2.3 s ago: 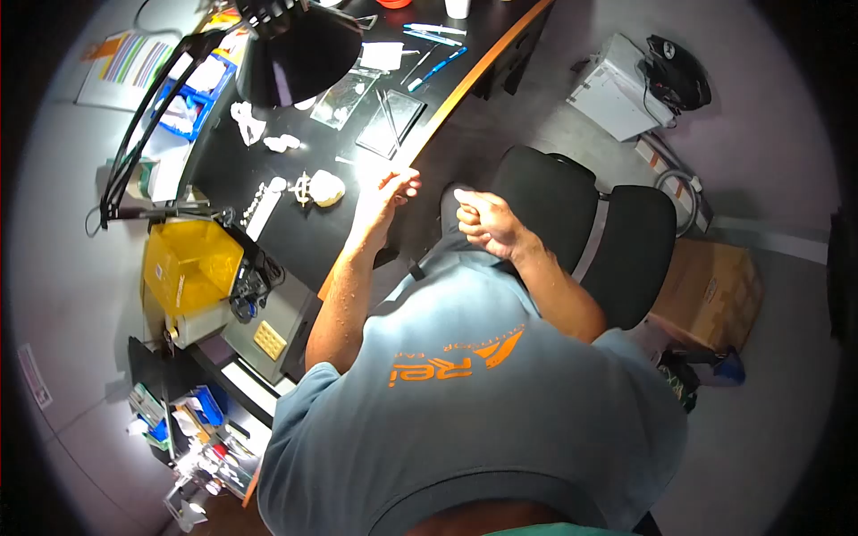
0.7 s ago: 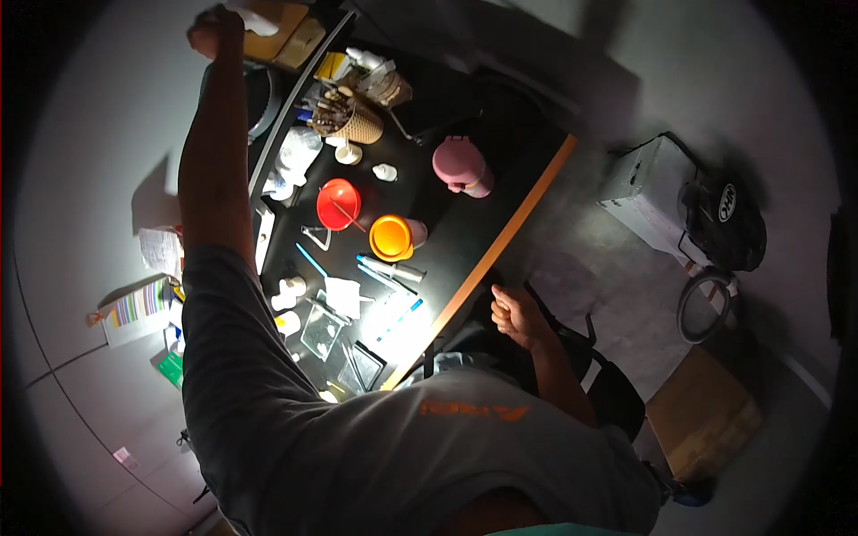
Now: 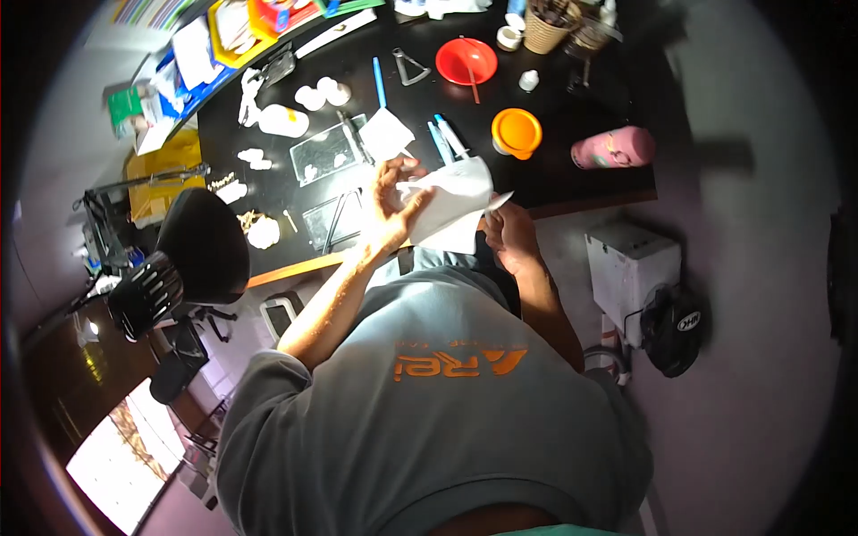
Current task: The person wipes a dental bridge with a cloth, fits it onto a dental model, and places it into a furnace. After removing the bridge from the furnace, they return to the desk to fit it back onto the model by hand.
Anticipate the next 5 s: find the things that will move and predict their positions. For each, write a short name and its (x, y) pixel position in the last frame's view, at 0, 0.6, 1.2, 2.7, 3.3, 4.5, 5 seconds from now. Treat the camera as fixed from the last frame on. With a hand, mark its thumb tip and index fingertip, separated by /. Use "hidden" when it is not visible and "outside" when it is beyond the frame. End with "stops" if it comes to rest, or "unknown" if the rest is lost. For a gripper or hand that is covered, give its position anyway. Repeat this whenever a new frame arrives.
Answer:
white paper tissue: (452, 204) (354, 201) (368, 191) (365, 188) (363, 188) (359, 199) (356, 199)
left hand: (432, 185)/(421, 174) (368, 186)/(388, 179) (385, 186)/(402, 177) (394, 185)/(405, 183) (395, 181)/(404, 178) (388, 184)/(398, 181) (396, 185)/(400, 180)
right hand: (494, 195)/(505, 220) (427, 154)/(411, 175) (399, 180)/(405, 172) (413, 183)/(415, 179) (406, 190)/(410, 184) stops

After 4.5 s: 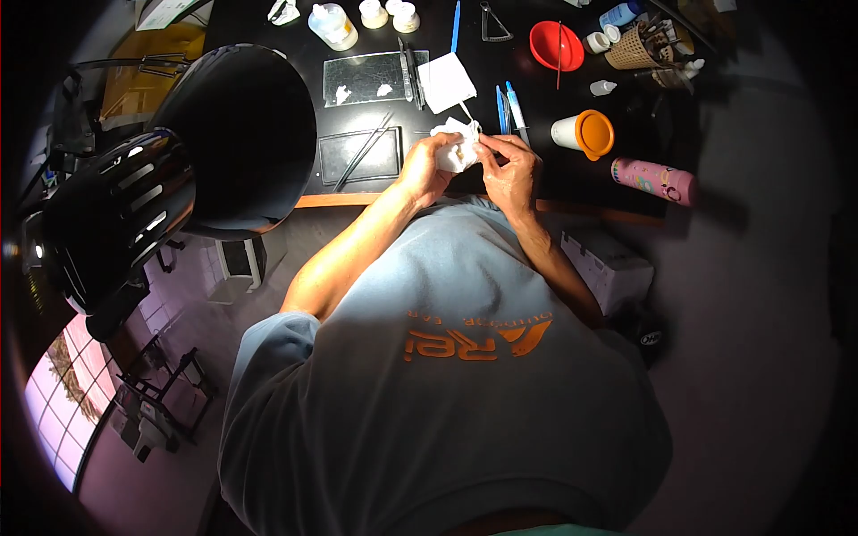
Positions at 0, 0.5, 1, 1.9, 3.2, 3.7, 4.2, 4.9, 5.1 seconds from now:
left hand: (454, 134)/(462, 135) (463, 139)/(465, 135) (466, 138)/(470, 136) (471, 142)/(472, 139) (467, 141)/(470, 136) (465, 139)/(469, 134) (464, 136)/(467, 136) stops

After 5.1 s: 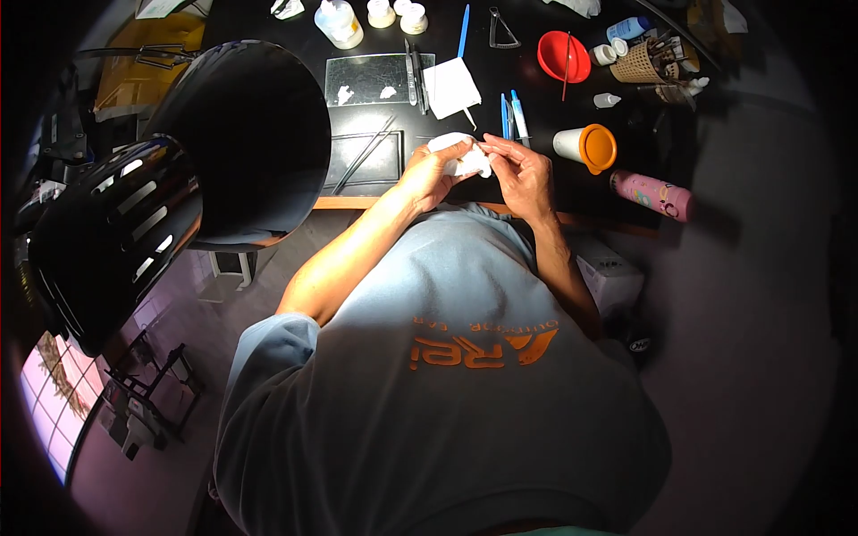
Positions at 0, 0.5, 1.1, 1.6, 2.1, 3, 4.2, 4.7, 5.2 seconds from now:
small ivory dental bridge: (481, 147) (479, 155) (482, 151) (483, 154) (479, 160) (484, 127) stops
left hand: (467, 142)/(471, 142) (471, 147)/(474, 148) (471, 146)/(473, 146) (470, 149)/(476, 148) (473, 153)/(475, 153) (448, 167)/(458, 146) (460, 170)/(461, 159) (454, 161)/(461, 151) (454, 159)/(458, 148)
right hand: (491, 156)/(487, 138) (479, 160)/(480, 149) (485, 158)/(485, 145) (487, 158)/(485, 148) (481, 163)/(480, 158) (489, 133)/(494, 132) (469, 162)/(469, 158) (473, 164)/(476, 155) (471, 163)/(474, 149)

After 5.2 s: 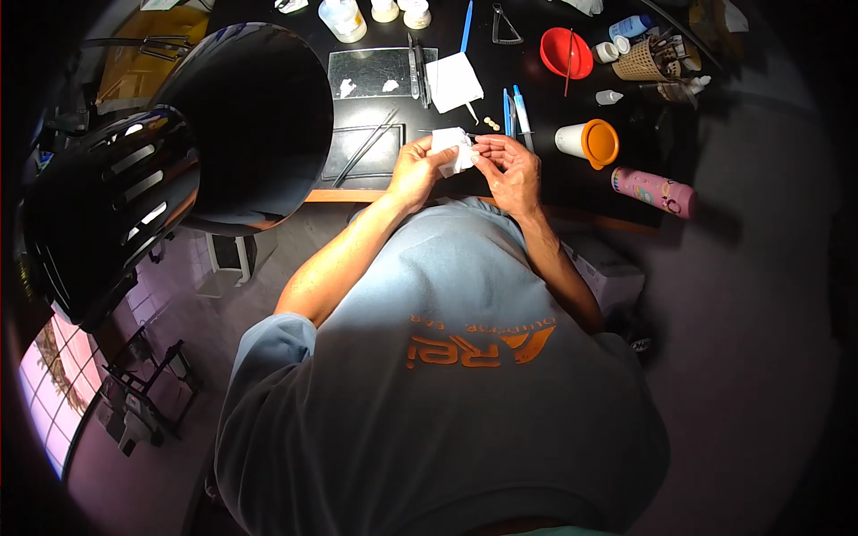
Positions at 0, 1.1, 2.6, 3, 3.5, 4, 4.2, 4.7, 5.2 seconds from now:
white paper tissue: (452, 150) (453, 157) (474, 163) (475, 167) (488, 163) stops

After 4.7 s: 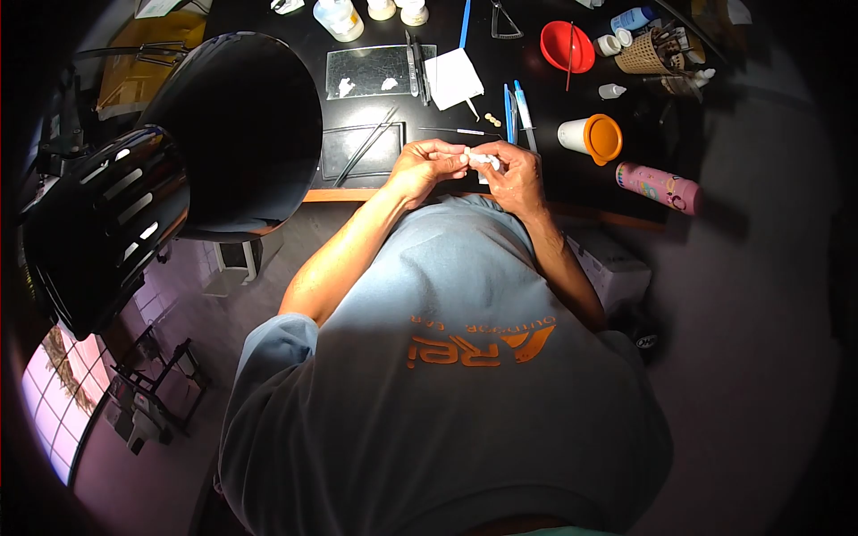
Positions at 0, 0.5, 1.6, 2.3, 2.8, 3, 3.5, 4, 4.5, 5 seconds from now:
white paper tissue: (484, 161) (489, 161) (486, 164) (481, 165) (478, 170) (484, 168) (463, 170) (445, 155) (355, 156) (275, 186)
small white ceramic dental piece: (464, 158) (469, 158) (466, 157) (466, 162) (461, 166) (461, 168) (402, 168) (328, 199) (224, 191) (176, 200)
left hand: (459, 158)/(463, 151) (465, 157)/(474, 142) (462, 157)/(467, 147) (470, 171)/(462, 151) (468, 176)/(463, 150) (463, 174)/(460, 151) (406, 174)/(406, 162) (325, 197)/(325, 185) (222, 194)/(226, 182) (174, 202)/(178, 194)
right hand: (472, 160)/(474, 155) (478, 161)/(479, 152) (474, 164)/(477, 156) (472, 158)/(475, 156) (469, 164)/(472, 160) (474, 162)/(479, 158) (452, 164)/(456, 160) (434, 155)/(435, 152) (353, 140)/(354, 138) (272, 170)/(274, 176)

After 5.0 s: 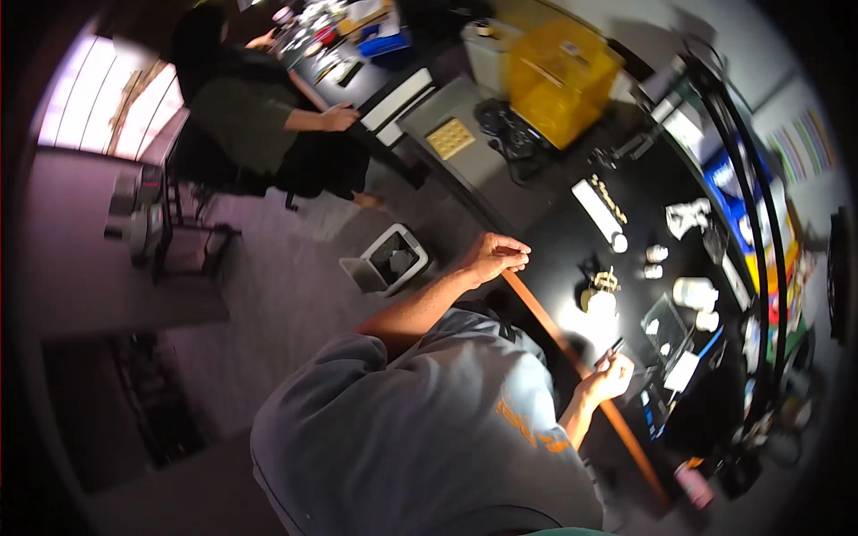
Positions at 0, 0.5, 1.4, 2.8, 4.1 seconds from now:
left hand: (524, 257)/(527, 252) (403, 115)/(403, 112) (362, 74)/(357, 71) (562, 301)/(578, 291) (509, 322)/(518, 322)
right hand: (616, 354)/(613, 358) (591, 299)/(588, 305) (537, 234)/(536, 236) (579, 344)/(584, 336) (515, 354)/(513, 346)

